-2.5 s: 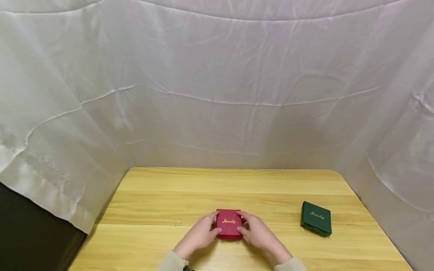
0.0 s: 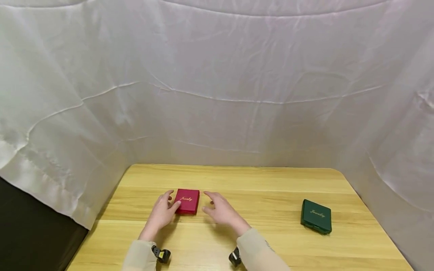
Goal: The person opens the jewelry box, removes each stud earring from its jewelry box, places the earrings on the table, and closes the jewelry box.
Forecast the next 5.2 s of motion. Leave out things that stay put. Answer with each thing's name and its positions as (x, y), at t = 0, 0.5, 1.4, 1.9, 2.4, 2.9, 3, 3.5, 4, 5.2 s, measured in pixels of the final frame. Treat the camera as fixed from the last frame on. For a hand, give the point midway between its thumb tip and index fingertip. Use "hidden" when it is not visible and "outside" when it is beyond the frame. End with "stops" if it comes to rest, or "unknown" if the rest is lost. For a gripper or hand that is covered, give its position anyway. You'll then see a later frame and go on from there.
green jewelry box lid: (317, 215) (317, 215) (317, 215) (317, 215) (312, 217) (307, 222) (306, 222) (297, 218) (270, 212) (236, 218)
left hand: (178, 195) (198, 195) (242, 211) (264, 219) (283, 226) (294, 226) (295, 227) (286, 221) (258, 210) (226, 218)
right hand: (205, 199) (238, 199) (321, 209) (325, 215) (319, 218) (314, 223) (313, 223) (304, 220) (278, 214) (244, 220)

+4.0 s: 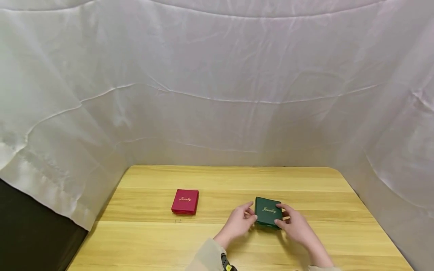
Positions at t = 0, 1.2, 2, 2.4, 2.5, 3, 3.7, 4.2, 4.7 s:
green jewelry box lid: (269, 211) (235, 218) (232, 222) stops
left hand: (257, 210) (225, 218) (223, 222) (221, 221) (222, 221) (226, 222) stops
right hand: (276, 213) (242, 219) (240, 223) (245, 217) (244, 218) (239, 223) stops

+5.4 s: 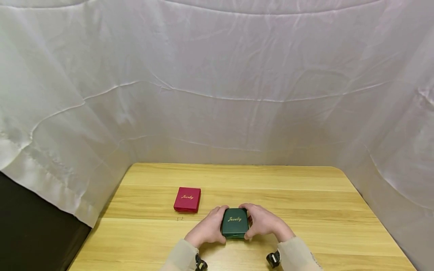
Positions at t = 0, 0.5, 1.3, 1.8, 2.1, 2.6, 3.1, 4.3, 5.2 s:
green jewelry box lid: (235, 221) (235, 221) (235, 220) (235, 220) (237, 217) (238, 200) (235, 194) stops
right hand: (242, 223) (242, 222) (243, 221) (243, 221) (244, 217) (247, 202) (243, 196) (243, 197) (244, 214)

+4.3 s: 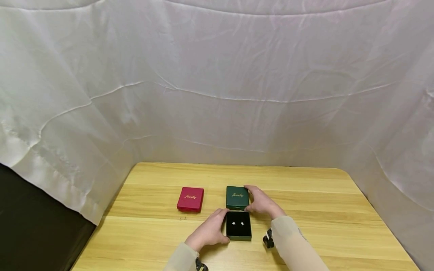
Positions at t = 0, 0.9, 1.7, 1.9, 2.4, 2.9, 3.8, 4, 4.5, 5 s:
star stud earring: (243, 224) (243, 224) (243, 224) (243, 224) (242, 224) (241, 225) (266, 225) (271, 225) (276, 226) (277, 226)
right hand: (246, 198) (247, 215) (245, 226) (245, 226) (244, 225) (245, 226) (268, 222) (273, 223) (278, 225) (278, 217)

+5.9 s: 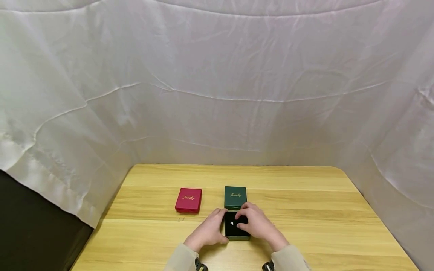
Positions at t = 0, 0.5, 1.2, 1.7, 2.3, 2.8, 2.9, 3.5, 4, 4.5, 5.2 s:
star stud earring: (232, 224) (232, 224) (232, 224) (232, 223) (232, 225) (233, 227) (234, 227) (248, 219) (270, 218) (279, 222) (280, 225)
right hand: (238, 223) (235, 223) (234, 224) (234, 225) (235, 226) (235, 227) (235, 226) (250, 219) (271, 218) (281, 221) (282, 224)

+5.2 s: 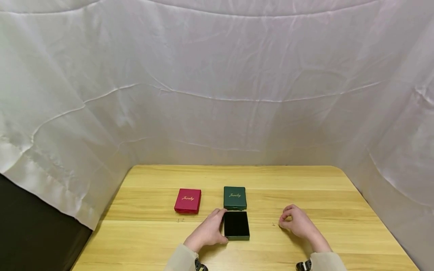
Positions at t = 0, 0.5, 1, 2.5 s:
right hand: (281, 223) (281, 224) (280, 220) (242, 196)

